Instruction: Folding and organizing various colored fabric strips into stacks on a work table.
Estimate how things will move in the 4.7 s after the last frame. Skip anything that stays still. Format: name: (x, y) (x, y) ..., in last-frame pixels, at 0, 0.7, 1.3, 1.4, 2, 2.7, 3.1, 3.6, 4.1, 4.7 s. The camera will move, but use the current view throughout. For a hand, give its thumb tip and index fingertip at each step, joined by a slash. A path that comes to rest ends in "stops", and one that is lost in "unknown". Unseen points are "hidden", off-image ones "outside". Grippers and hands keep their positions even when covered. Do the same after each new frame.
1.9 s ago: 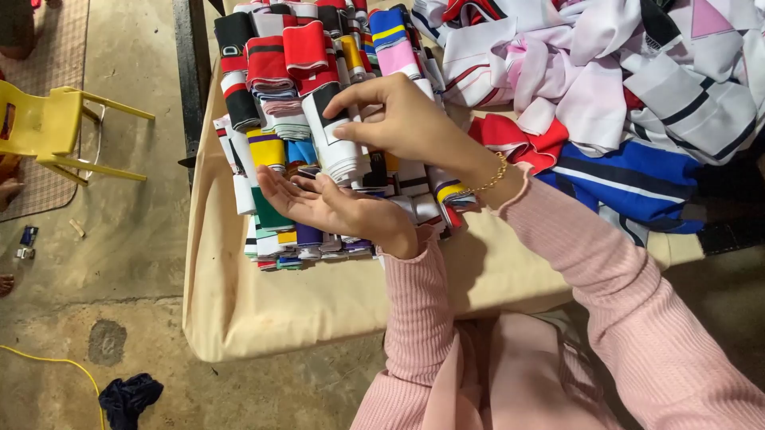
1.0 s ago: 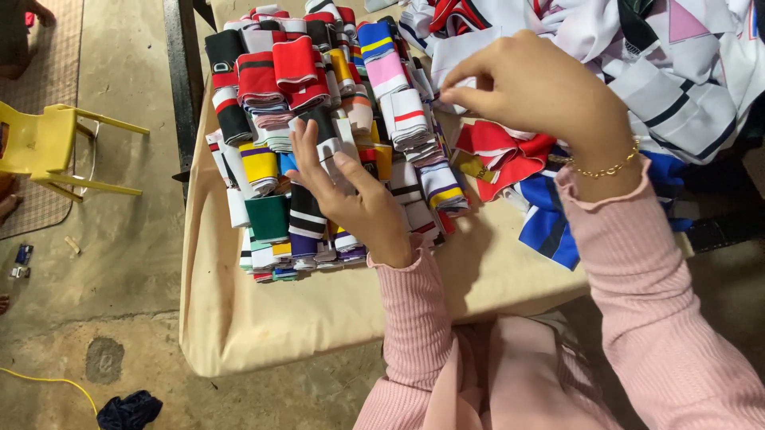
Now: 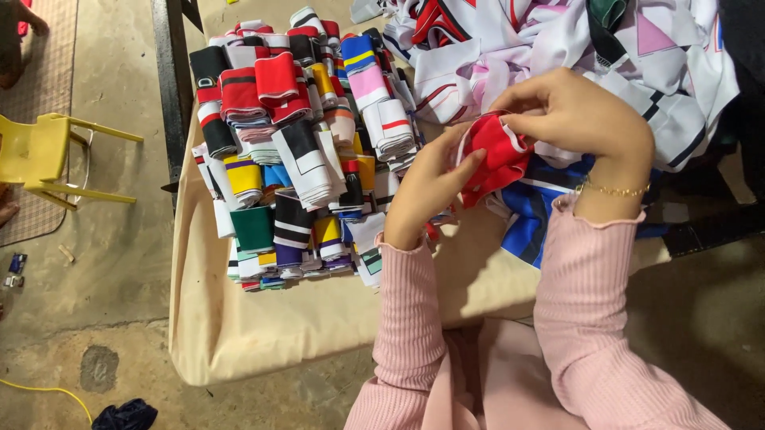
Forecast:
red fabric strip with white trim: (494, 155) (491, 145) (528, 200) (512, 194) (528, 219) stops
mustard NAPOLEON fabric strip: (461, 169) (461, 169) (461, 169) (461, 169) (499, 104) (517, 95) (492, 128) (502, 134) (492, 183) (550, 155)
left hand: (488, 155)/(488, 123) (482, 157)/(480, 134) (513, 217)/(514, 228) (491, 202)/(508, 214) (500, 235)/(495, 236) (525, 204)/(550, 204) (491, 134)/(480, 125) (495, 146)/(494, 139) (458, 136)/(462, 126) (547, 210)/(548, 217)
right hand: (507, 122)/(487, 117) (511, 93)/(517, 89) (561, 73)/(588, 61) (506, 109)/(510, 97) (510, 107)/(517, 106) (540, 82)/(538, 70) (501, 114)/(496, 109) (540, 108)/(515, 83) (491, 188)/(486, 186) (573, 78)/(545, 61)

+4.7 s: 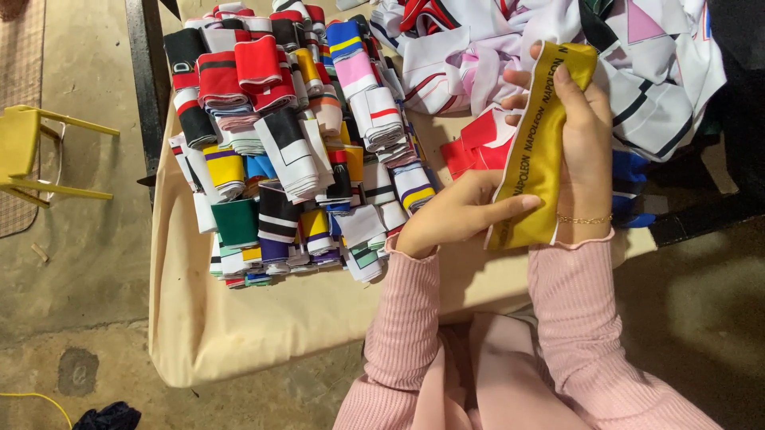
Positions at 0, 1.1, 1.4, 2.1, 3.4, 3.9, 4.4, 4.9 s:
mustard NAPOLEON fabric strip: (538, 146) (488, 163) (488, 159) (502, 137) (485, 157) (488, 167) (477, 140) (501, 160)
left hand: (535, 202)/(536, 210) (473, 136)/(487, 128) (486, 147)/(495, 137) (503, 162)/(503, 178) (477, 149)/(483, 179) (484, 136)/(478, 154) (455, 136)/(458, 116) (498, 150)/(499, 116)
right hand: (560, 68)/(533, 51) (519, 145)/(501, 142) (511, 141)/(513, 92) (567, 86)/(538, 68) (513, 135)/(509, 98) (495, 141)/(494, 129) (502, 179)/(487, 172) (500, 140)/(491, 88)

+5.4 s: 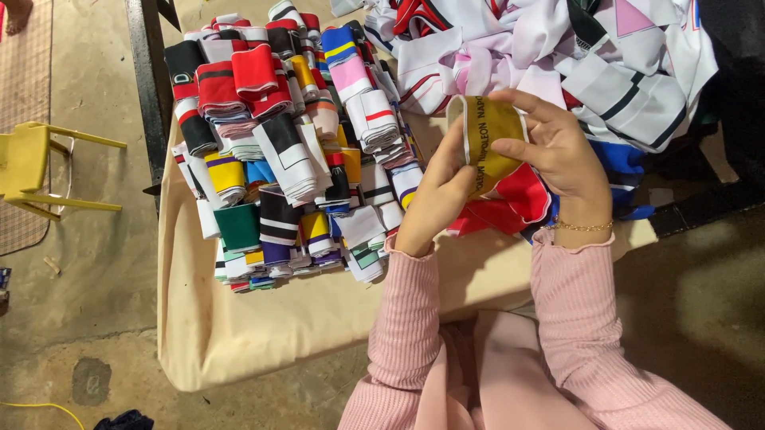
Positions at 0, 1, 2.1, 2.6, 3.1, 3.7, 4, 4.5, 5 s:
mustard NAPOLEON fabric strip: (490, 141) (485, 155) (490, 148) (489, 156) (493, 154) (496, 153) (494, 147) (505, 164) (497, 151)
left hand: (470, 176)/(479, 103) (468, 151)/(450, 91) (482, 182)/(517, 166) (459, 145)/(480, 141) (468, 134)/(500, 138) (479, 149)/(497, 141) (474, 148)/(492, 129) (490, 176)/(501, 142) (478, 174)/(474, 117)
right hand: (492, 144)/(493, 93) (489, 183)/(482, 158) (500, 127)/(482, 126) (485, 172)/(476, 163) (487, 164)/(486, 156) (491, 168)/(485, 156) (580, 122)/(540, 114) (531, 129)/(537, 80) (519, 145)/(543, 85)

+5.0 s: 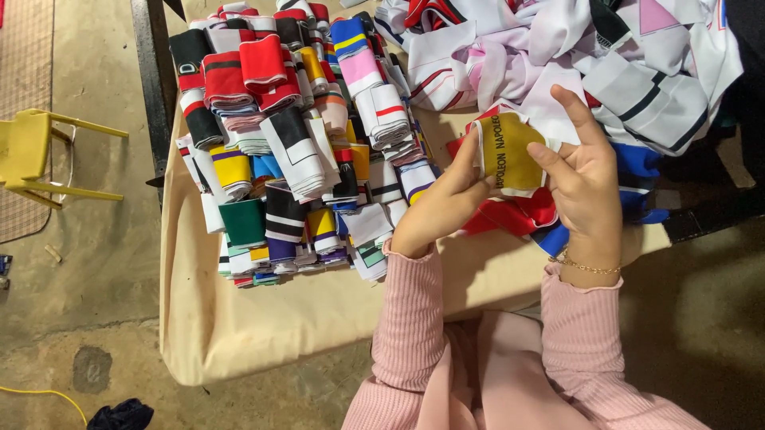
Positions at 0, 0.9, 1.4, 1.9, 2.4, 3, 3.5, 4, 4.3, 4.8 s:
mustard NAPOLEON fabric strip: (510, 153) (518, 157) (523, 159) (511, 186) (483, 169) (511, 157) (513, 164) (509, 168) (505, 161) (499, 154)
left hand: (491, 176)/(487, 117) (516, 181)/(491, 101) (514, 206)/(496, 118) (502, 148)/(511, 174) (492, 148)/(493, 143) (513, 173)/(484, 82) (506, 178)/(520, 151) (509, 184)/(511, 103) (505, 181)/(504, 98) (505, 152)/(485, 123)
right hand: (534, 147)/(563, 86) (539, 137)/(563, 75) (546, 128)/(569, 65) (522, 168)/(515, 109) (511, 165)/(527, 97) (532, 115)/(527, 114) (535, 116)/(526, 113) (503, 128)/(495, 122) (495, 137)/(496, 122) (498, 146)/(507, 130)

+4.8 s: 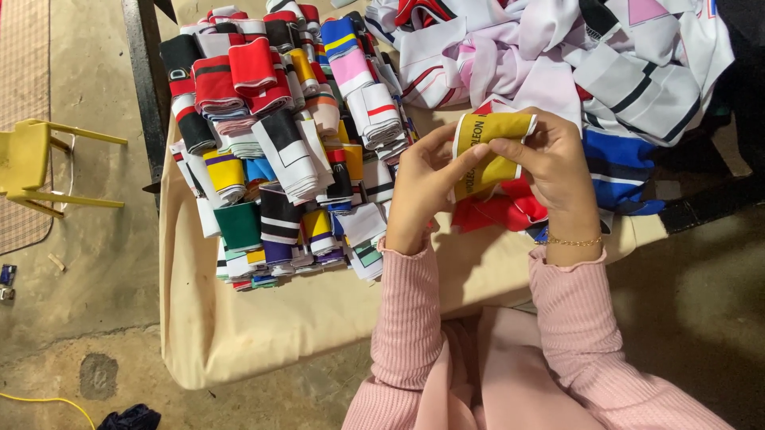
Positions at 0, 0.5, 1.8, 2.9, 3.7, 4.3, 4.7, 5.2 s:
mustard NAPOLEON fabric strip: (490, 150) (476, 162) (477, 162) (475, 161) (475, 161) (483, 147) (484, 156) (481, 154)
left hand: (495, 149)/(475, 121) (467, 151)/(475, 122) (442, 168)/(474, 127) (458, 128)/(460, 109) (464, 128)/(464, 121) (467, 135)/(465, 123) (464, 148)/(473, 129) (467, 140)/(471, 127)
right hand: (489, 143)/(497, 126) (497, 145)/(490, 145) (500, 135)/(493, 146) (476, 164)/(485, 106) (474, 153)/(475, 135) (489, 146)/(494, 121) (504, 150)/(501, 148) (516, 130)/(496, 153)

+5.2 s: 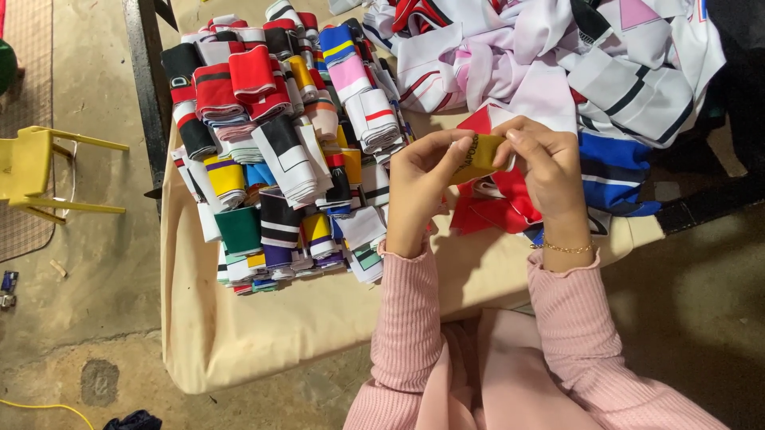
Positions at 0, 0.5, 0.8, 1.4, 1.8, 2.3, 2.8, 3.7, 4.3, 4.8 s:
mustard NAPOLEON fabric strip: (478, 156) (480, 161) (478, 166) (472, 173) (479, 172) (485, 160) (486, 152) (481, 155) (476, 162) (480, 167)
left hand: (464, 142)/(469, 129) (466, 140)/(466, 127) (470, 144)/(468, 128) (454, 139)/(450, 121) (460, 132)/(473, 130) (482, 149)/(476, 136) (495, 152)/(482, 133) (454, 147)/(455, 133) (445, 157)/(462, 142) (471, 154)/(469, 129)
right hand: (513, 132)/(494, 155) (477, 159)/(483, 140) (483, 159)/(486, 145) (485, 178)/(476, 140) (503, 156)/(494, 135) (491, 149)/(492, 137) (494, 142)/(494, 135) (495, 145)/(499, 128) (527, 157)/(506, 162) (486, 160)/(485, 148)

